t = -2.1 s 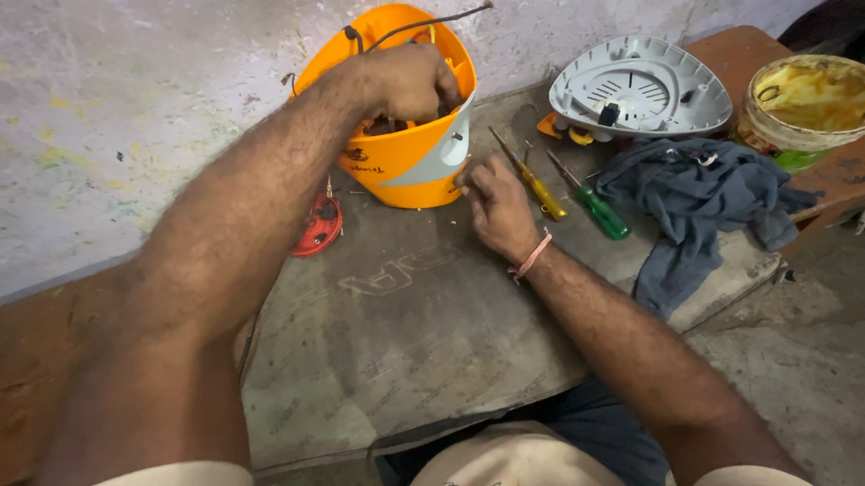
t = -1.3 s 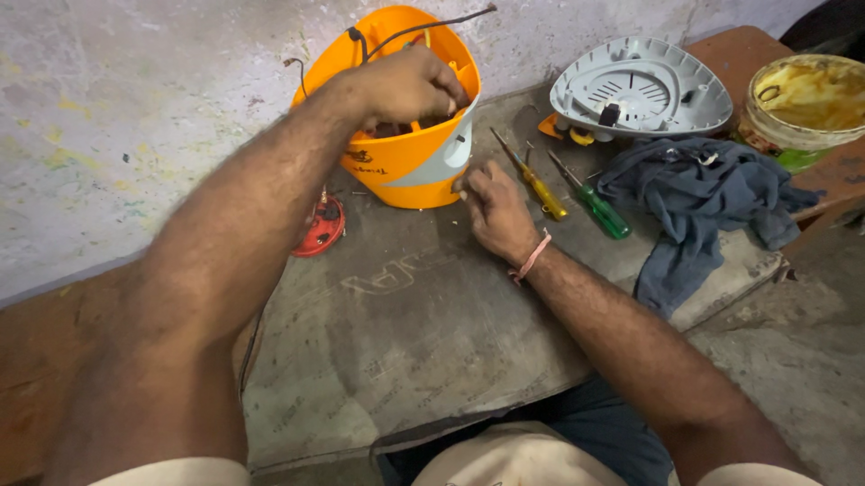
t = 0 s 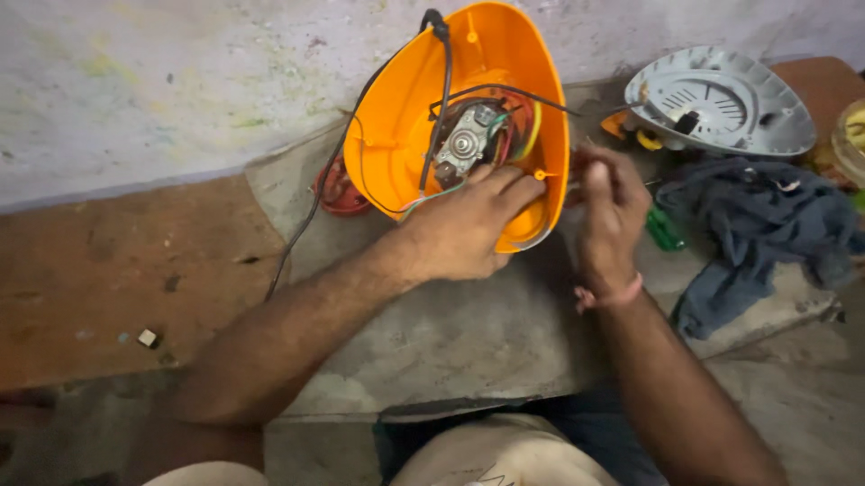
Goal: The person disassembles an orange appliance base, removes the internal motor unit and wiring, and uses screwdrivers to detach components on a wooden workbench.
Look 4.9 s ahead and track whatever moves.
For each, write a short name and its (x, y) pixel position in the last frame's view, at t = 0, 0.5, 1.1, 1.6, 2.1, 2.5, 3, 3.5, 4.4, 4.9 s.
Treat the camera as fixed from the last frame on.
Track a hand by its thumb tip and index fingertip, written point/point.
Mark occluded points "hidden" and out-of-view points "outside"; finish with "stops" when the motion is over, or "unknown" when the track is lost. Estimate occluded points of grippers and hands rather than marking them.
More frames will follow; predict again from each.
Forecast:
orange appliance housing with motor and wires: (457, 128) (458, 145) (457, 152) (459, 136) (457, 95) (456, 87) (462, 74) (464, 61) stops
left hand: (507, 256)/(548, 182) (526, 289)/(546, 204) (513, 245)/(536, 191) (518, 243)/(548, 179) (514, 144)/(535, 94) (509, 134)/(524, 78) (523, 109)/(535, 58) stops
right hand: (588, 164)/(579, 150) (569, 187)/(557, 151) (573, 192)/(558, 167) (569, 168)/(555, 144) (558, 170)/(558, 160) (557, 182)/(561, 184) (557, 104)/(562, 103) (547, 112)/(553, 106) (535, 106)/(542, 97) (534, 104)/(545, 104)

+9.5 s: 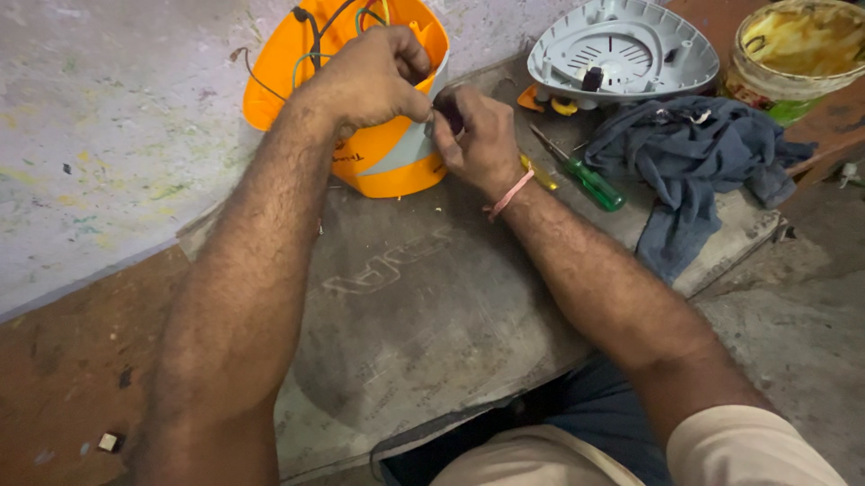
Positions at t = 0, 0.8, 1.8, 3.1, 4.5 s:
orange appliance housing with motor and wires: (358, 92) (360, 103) (362, 97) (361, 112) (357, 117)
grey vented base cover: (622, 51) (622, 51) (622, 51) (555, 105) (521, 128)
small white plastic knob: hidden hidden hidden (547, 138) (466, 211)
right hand: (435, 115)/(444, 105) (435, 117)/(446, 110) (524, 135)/(542, 108) (605, 173)/(589, 160) (497, 192)/(484, 186)

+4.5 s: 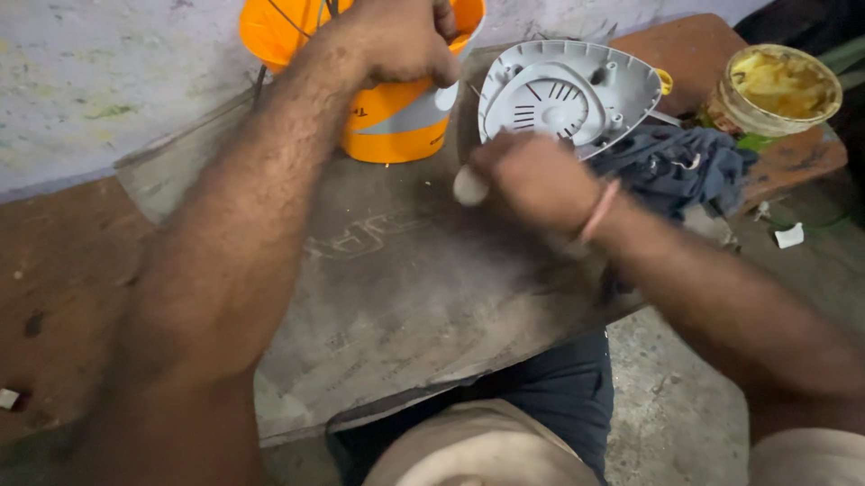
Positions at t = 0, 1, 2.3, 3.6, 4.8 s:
grey vented base cover: (568, 97) (568, 97) (574, 69) (636, 55) (174, 216)
white triangular plastic ring: (545, 108) (546, 66) (388, 239) stops
dark blue cloth rag: (676, 175) (676, 175) (676, 175) (676, 175) (629, 195)
left hand: (445, 79)/(437, 47) (448, 84)/(441, 49) (452, 81)/(444, 43) (559, 56)/outside (122, 337)/(112, 329)
right hand: (500, 173)/(486, 165) (584, 46)/(574, 39) (611, 109)/(614, 89) (753, 46)/(768, 33) (598, 165)/(620, 120)

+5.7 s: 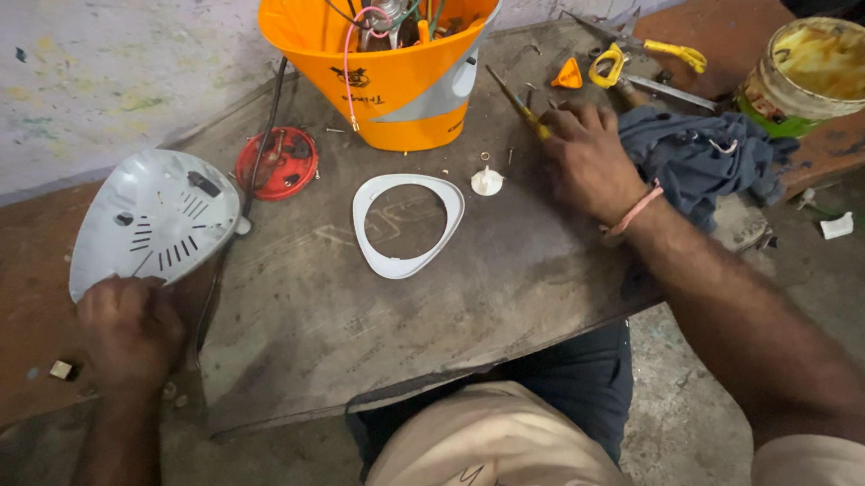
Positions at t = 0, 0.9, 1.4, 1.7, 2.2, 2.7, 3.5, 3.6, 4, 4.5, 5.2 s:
orange appliance housing with motor and wires: (387, 57) (387, 57) (392, 20) stops
grey vented base cover: (158, 224) (134, 191) stops
left hand: (158, 296)/(151, 298) (455, 38)/outside (505, 8)/outside (504, 9)/outside (506, 10)/outside (509, 9)/outside (508, 13)/outside stops
right hand: (549, 169)/(542, 148) (491, 53)/(499, 56) (482, 63)/(491, 63) (475, 62)/(486, 63) (467, 65)/(477, 58) stops

